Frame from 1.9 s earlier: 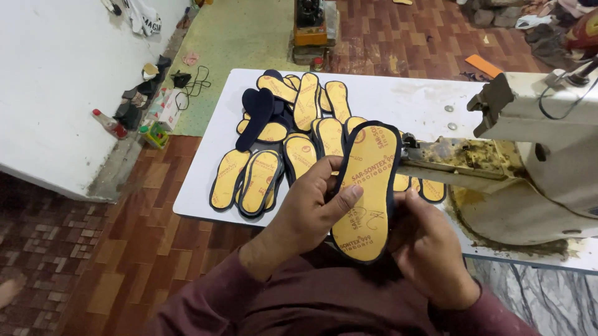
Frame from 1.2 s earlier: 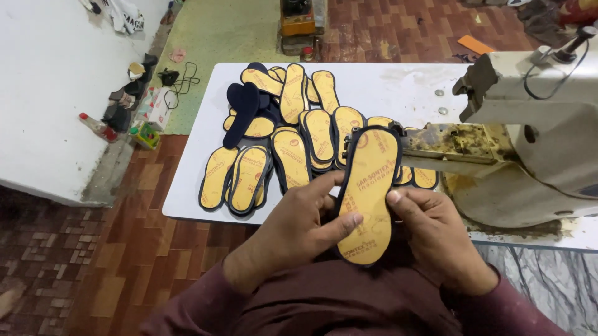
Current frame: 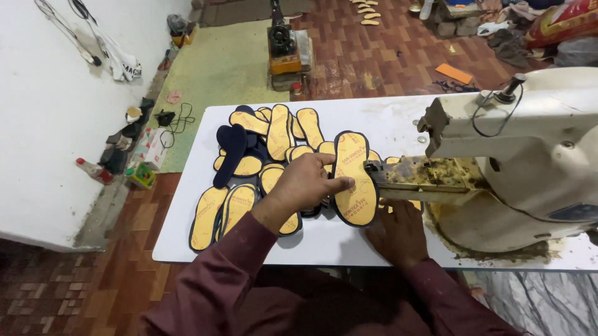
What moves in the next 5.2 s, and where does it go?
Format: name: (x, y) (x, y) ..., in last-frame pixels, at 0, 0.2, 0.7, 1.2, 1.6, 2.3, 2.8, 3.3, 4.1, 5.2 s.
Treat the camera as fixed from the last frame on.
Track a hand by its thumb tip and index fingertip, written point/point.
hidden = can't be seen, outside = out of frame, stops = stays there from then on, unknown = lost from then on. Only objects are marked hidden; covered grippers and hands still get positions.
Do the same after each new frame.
yellow insole with dark edging: (354, 178) (349, 174) (341, 158) (311, 163) (320, 171) (321, 178) (340, 202) (346, 179) (322, 156) (319, 169)
left hand: (348, 181)/(335, 161) (349, 174)/(339, 152) (347, 154)/(330, 167) (329, 165)/(317, 183) (334, 166)/(281, 135) (344, 167)/(340, 164) (344, 177)/(329, 167) (350, 176)/(323, 155) (337, 159)/(325, 164) (345, 165)/(334, 137)
right hand: (371, 223)/(377, 213) (364, 220)/(375, 202) (363, 223)/(370, 198) (363, 223)/(372, 197) (365, 222)/(373, 196) (365, 222)/(373, 199) (369, 224)/(377, 205) (365, 220)/(379, 209) (367, 222)/(373, 199) (367, 222)/(374, 200)

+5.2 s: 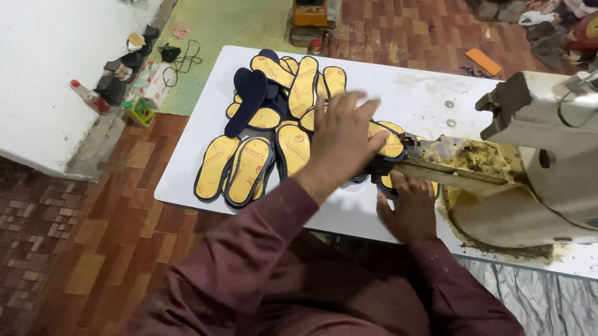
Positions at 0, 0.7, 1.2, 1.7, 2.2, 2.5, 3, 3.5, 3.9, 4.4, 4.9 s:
yellow insole with dark edging: (360, 133) (364, 157) (395, 165) (353, 110) (297, 85) stops
yellow insole with dark edging: (293, 151) (293, 151) (293, 151) (293, 151) (293, 151) (314, 148) (413, 189) (427, 163) (445, 199) (412, 160) (407, 144)
left hand: (382, 134)/(376, 100) (386, 138)/(372, 143) (386, 152)/(366, 156) (343, 107)/(348, 107) (302, 108)/(291, 91) (310, 166)/(285, 122) (366, 237)/(368, 145) (399, 173)/(403, 156) (408, 205)/(403, 192) (385, 172)/(364, 129) (388, 148)/(370, 122)
right hand: (381, 198)/(393, 177) (379, 198)/(392, 172) (385, 195)/(401, 176) (381, 197)/(392, 176) (379, 198)/(390, 177) (382, 198)/(386, 183) (380, 197)/(379, 184) (423, 196)/(400, 191) (423, 207)/(390, 204) (450, 191)/(399, 187) (369, 204)/(380, 179)

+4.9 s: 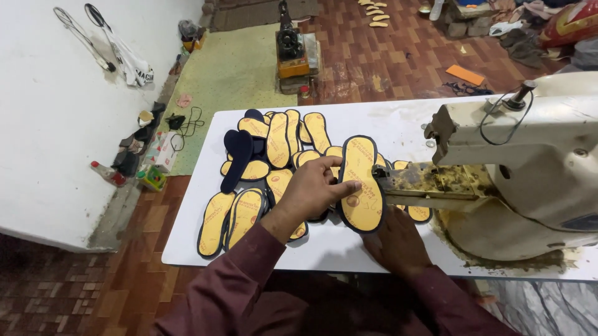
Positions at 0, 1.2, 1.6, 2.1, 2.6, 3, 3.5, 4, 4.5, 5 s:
yellow insole with dark edging: (361, 184) (340, 155) (320, 168) (333, 181) (332, 186) (344, 208) (354, 193) (351, 161) (323, 170) (324, 176)
left hand: (359, 184)/(343, 161) (350, 158)/(328, 165) (343, 174)/(333, 189) (356, 168)/(348, 162) (354, 173)/(353, 172) (356, 176)/(341, 169) (359, 194)/(328, 166) (356, 167)/(346, 167) (349, 172)/(334, 178) (349, 170)/(292, 139)

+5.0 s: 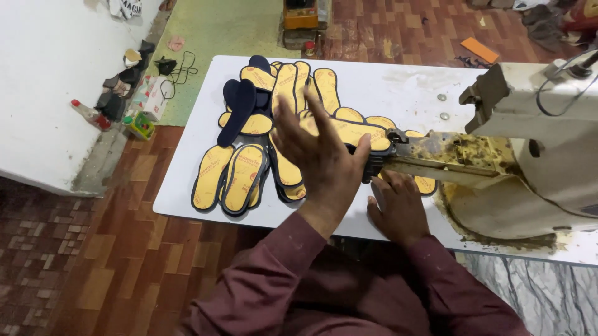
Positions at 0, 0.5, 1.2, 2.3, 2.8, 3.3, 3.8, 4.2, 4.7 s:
yellow insole with dark edging: (348, 133) (359, 140) (388, 175) (310, 85) stops
yellow insole with dark edging: (242, 178) (242, 178) (242, 178) (242, 178) (249, 168) (317, 191) (371, 199) (418, 170) (357, 173)
left hand: (366, 133)/(311, 88) (376, 136)/(381, 132) (376, 151)/(360, 147) (287, 145)/(269, 128) (270, 163)/(234, 134) (340, 161)/(301, 126) (360, 192)/(368, 174) (354, 198)/(360, 183) (342, 168)/(352, 155)
right hand: (371, 199)/(374, 179) (370, 199)/(374, 178) (392, 179)/(376, 173) (370, 197)/(372, 179) (372, 197)/(374, 183) (331, 224)/(331, 199) (396, 200)/(387, 194) (437, 187)/(447, 172) (406, 205)/(395, 210)

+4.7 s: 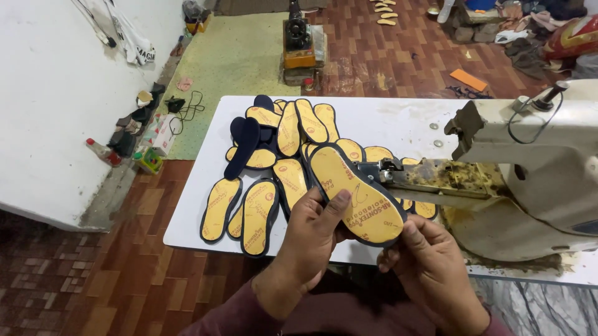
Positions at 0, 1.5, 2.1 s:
yellow insole with dark edging: (358, 195) (382, 176) (388, 165)
left hand: (345, 193)/(354, 181) (366, 170)/(353, 149) (374, 170)/(359, 151)
right hand: (407, 226)/(398, 231) (383, 225)/(385, 229) (381, 224)/(389, 225)

